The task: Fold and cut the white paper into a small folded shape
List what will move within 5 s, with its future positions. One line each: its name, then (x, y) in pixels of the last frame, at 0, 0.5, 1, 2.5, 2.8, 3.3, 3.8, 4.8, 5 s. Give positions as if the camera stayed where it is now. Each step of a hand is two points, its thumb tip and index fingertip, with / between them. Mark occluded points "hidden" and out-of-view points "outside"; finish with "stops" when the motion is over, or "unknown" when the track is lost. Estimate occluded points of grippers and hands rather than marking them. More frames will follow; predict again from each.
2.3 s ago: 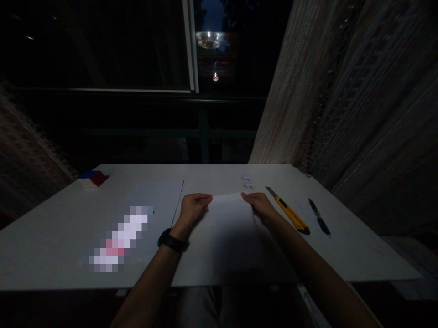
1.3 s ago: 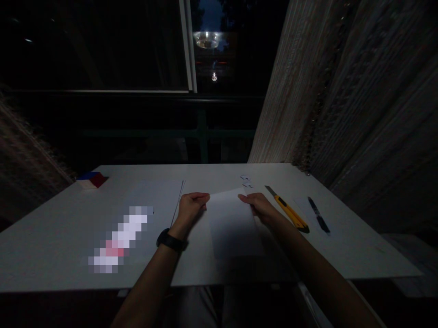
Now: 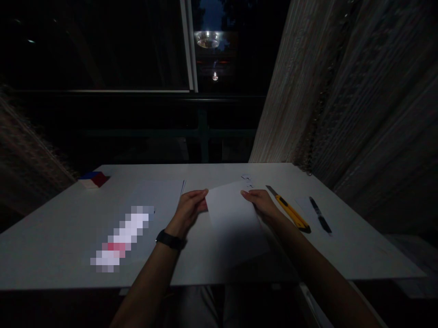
folded white paper sheet: (236, 221) (234, 212) (230, 207) (230, 206) (229, 204) (229, 204) (229, 206) (228, 200) (227, 199)
left hand: (209, 193)/(208, 193) (213, 197)/(213, 197) (216, 196)/(212, 202) (212, 195)/(211, 199) (211, 194)/(209, 197) (212, 194)/(210, 196) (208, 197)/(207, 197) (211, 195)/(210, 195) (210, 194)/(209, 194)

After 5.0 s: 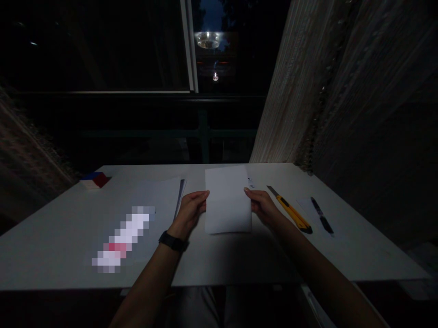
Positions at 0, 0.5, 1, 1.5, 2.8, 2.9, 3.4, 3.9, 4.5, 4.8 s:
folded white paper sheet: (228, 200) (226, 200) (227, 197) (226, 194) (224, 192) (224, 192) (223, 191) (223, 191) (224, 190) (230, 191)
left hand: (211, 194)/(210, 194) (205, 193)/(208, 194) (207, 193)/(209, 193) (209, 193)/(208, 186) (206, 191)/(202, 184) (206, 191)/(202, 184) (205, 190)/(201, 183) (205, 190)/(201, 183) (207, 192)/(207, 188) (215, 196)/(216, 200)
right hand: (246, 191)/(245, 198) (245, 192)/(242, 199) (246, 191)/(244, 199) (243, 192)/(238, 200) (238, 196)/(234, 204) (238, 196)/(234, 203) (237, 196)/(234, 203) (237, 196)/(234, 203) (241, 193)/(238, 199) (248, 188)/(245, 193)

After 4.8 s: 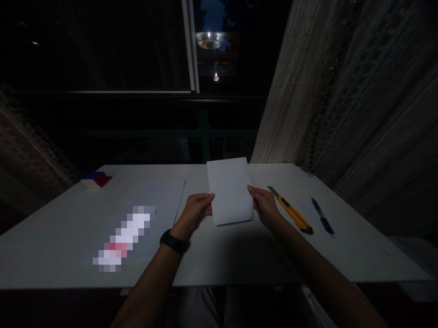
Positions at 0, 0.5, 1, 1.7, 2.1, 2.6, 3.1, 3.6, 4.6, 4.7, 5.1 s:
folded white paper sheet: (230, 191) (231, 192) (228, 191) (225, 190) (225, 188) (224, 188) (223, 187) (222, 186) (222, 186) (221, 186) (218, 188)
left hand: (216, 196)/(216, 200) (215, 194)/(214, 198) (214, 193)/(212, 197) (211, 192)/(209, 196) (210, 192)/(209, 196) (209, 192)/(207, 195) (208, 191)/(207, 195) (206, 190)/(205, 194) stops
right hand: (249, 188)/(246, 193) (248, 189)/(247, 194) (245, 191)/(246, 198) (244, 192)/(243, 197) (244, 192)/(244, 200) (244, 193)/(246, 203) (242, 193)/(244, 203) (240, 195)/(242, 205) (240, 194)/(248, 207) stops

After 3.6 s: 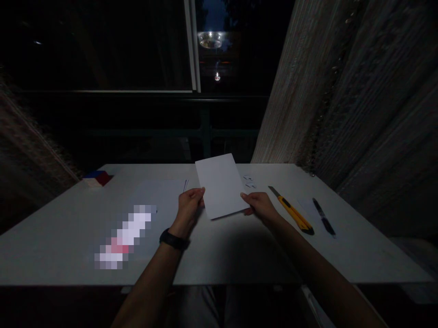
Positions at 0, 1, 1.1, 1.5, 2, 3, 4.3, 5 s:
folded white paper sheet: (222, 186) (222, 186) (222, 185) (219, 188) (235, 205) (233, 231) (234, 242) (229, 246)
left hand: (207, 190)/(206, 193) (206, 189)/(206, 195) (206, 189)/(205, 194) (204, 189)/(204, 193) (217, 198)/(214, 202) (218, 197)/(216, 207) (209, 192)/(219, 203) (218, 204)/(215, 210)
right hand: (241, 194)/(243, 204) (240, 194)/(249, 207) (240, 194)/(248, 206) (241, 195)/(250, 207) (246, 190)/(246, 200) (245, 192)/(241, 198) (239, 206)/(243, 213) (246, 216)/(243, 217)

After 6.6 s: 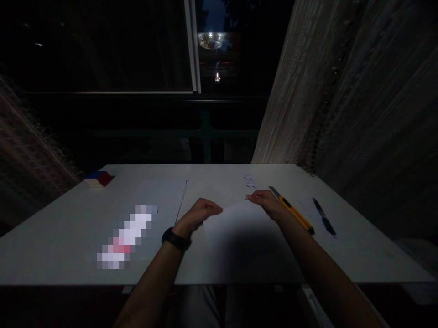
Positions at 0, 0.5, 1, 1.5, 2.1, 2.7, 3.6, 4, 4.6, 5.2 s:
folded white paper sheet: (243, 239) (249, 229) (242, 226) (231, 238) (229, 240) (230, 241) (230, 240) (236, 245) (240, 247) (242, 247)
left hand: (223, 211)/(222, 214) (217, 208)/(217, 209) (215, 196)/(215, 196) (220, 210)/(218, 212) (219, 212)/(217, 214) (220, 213)/(220, 214) (220, 212)/(221, 214) (222, 215)/(223, 217) (224, 216)/(222, 223) (223, 219)/(224, 222)
right hand: (248, 198)/(251, 202) (256, 193)/(260, 197) (251, 193)/(254, 196) (249, 207)/(250, 210) (257, 205)/(254, 207) (241, 214)/(242, 214) (241, 212)/(244, 214) (243, 212)/(244, 213) (244, 210)/(245, 211) (246, 207)/(248, 209)

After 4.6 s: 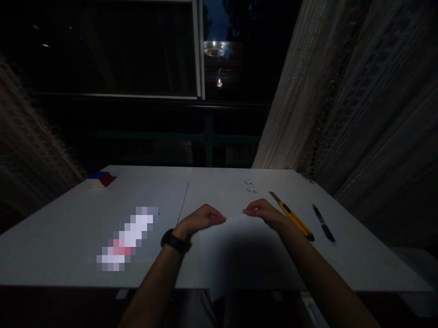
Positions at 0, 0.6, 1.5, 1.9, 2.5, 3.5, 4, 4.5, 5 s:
folded white paper sheet: (241, 251) (243, 252) (239, 239) (236, 250) hidden (231, 235) (234, 236) (239, 234) (236, 219)
yellow utility knife: (294, 218) (294, 218) (294, 218) (294, 218) (294, 218) (291, 213) (292, 217) (277, 208) (285, 214)
left hand: (225, 220)/(223, 226) (224, 223)/(225, 225) (228, 210)/(227, 207) (229, 219)/(227, 222) unknown
right hand: (245, 214)/(246, 215) (247, 212)/(249, 214) (252, 210)/(252, 213) (248, 223)/(247, 223) (270, 225)/(267, 228) (286, 210)/(293, 213) (277, 215)/(281, 218) (260, 212)/(262, 200) (274, 228)/(271, 218)

